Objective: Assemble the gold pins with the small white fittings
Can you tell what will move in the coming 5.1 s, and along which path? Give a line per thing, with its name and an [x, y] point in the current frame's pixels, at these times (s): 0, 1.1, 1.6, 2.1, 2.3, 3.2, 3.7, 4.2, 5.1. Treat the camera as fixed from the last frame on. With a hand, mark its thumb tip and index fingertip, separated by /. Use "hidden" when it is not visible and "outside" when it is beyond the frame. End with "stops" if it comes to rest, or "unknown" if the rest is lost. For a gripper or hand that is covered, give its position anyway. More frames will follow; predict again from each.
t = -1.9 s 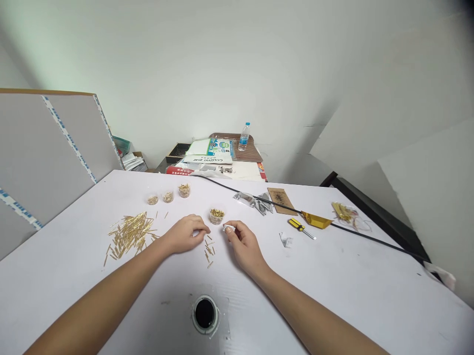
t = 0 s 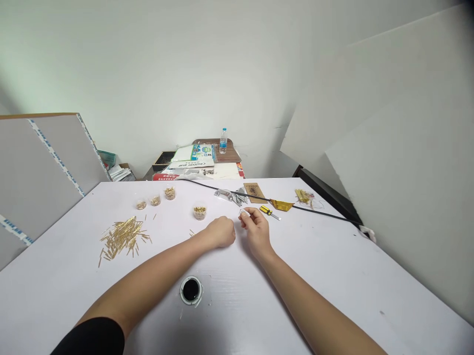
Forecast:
small white cylindrical fitting: [245, 212] [208, 228] [208, 231] [209, 234] stops
left hand: [233, 233]/[232, 235] [200, 227]/[201, 224] [202, 232]/[203, 230] [202, 233]/[203, 231] [201, 233]/[203, 232] [192, 229]/[197, 225] [193, 228]/[197, 232] [190, 227]/[193, 232] [195, 235]/[195, 238]
right hand: [242, 211]/[243, 211] [204, 229]/[205, 230] [205, 233]/[205, 234] [206, 235]/[204, 234] [206, 235]/[203, 233] [210, 234]/[209, 237] [210, 239]/[208, 243] [209, 238]/[208, 242] [207, 235]/[207, 239]

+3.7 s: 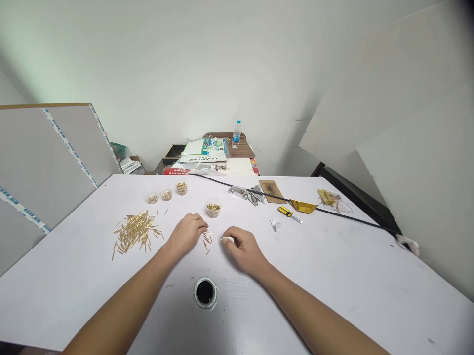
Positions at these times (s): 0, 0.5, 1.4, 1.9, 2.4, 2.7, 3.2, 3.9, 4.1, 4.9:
small white cylindrical fitting: [228, 239] [227, 238] [228, 236] [228, 237] [228, 237] [229, 237] [227, 237] [226, 241] [224, 242] [230, 229]
gold pin: hidden hidden hidden [209, 226] [211, 230] [213, 234] [219, 235] [218, 240] [217, 241] hidden
left hand: [206, 227]/[210, 230] [202, 225]/[206, 230] [208, 234]/[208, 237] [209, 229]/[209, 232] [208, 230]/[212, 233] [211, 232]/[211, 241] [215, 235]/[215, 240] [214, 239]/[215, 246] [213, 241]/[215, 247] [193, 226]/[195, 232]
right hand: [225, 240]/[223, 244] [225, 238]/[223, 243] [223, 236]/[222, 239] [223, 237]/[222, 240] [223, 237]/[222, 240] [224, 237]/[222, 241] [223, 236]/[221, 239] [223, 240]/[222, 247] [223, 241]/[222, 248] [230, 229]/[226, 231]

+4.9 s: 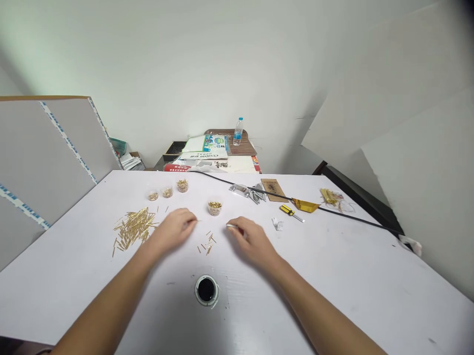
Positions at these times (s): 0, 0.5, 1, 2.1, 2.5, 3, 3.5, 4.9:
small white cylindrical fitting: [231, 227] [261, 209] [270, 208] [225, 232] [225, 232] [227, 234] [232, 230] [225, 237]
left hand: [194, 224]/[196, 229] [216, 231]/[220, 228] [247, 240]/[250, 238] [217, 230]/[219, 229] [218, 230]/[220, 229] [220, 235]/[220, 233] [204, 229]/[208, 228] [218, 232]/[218, 230]
right hand: [231, 227]/[227, 228] [261, 207]/[258, 209] [266, 207]/[263, 208] [222, 235]/[216, 231] [222, 235]/[217, 232] [223, 235]/[220, 236] [226, 230]/[227, 235] [221, 238]/[218, 239]

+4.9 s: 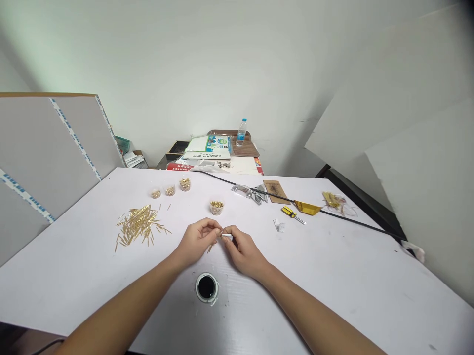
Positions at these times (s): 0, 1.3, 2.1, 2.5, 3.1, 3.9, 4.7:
left hand: [220, 230]/[220, 229] [217, 234]/[216, 227] [217, 236]/[215, 233] [216, 239]/[215, 234] [214, 240]/[220, 235] [217, 236]/[218, 233] [219, 236]/[211, 240]

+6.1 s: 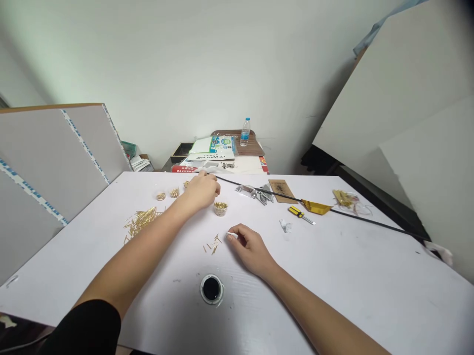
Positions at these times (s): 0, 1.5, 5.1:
left hand: [216, 195]/[218, 199] [176, 195]/[177, 192] [204, 245]/[216, 251]

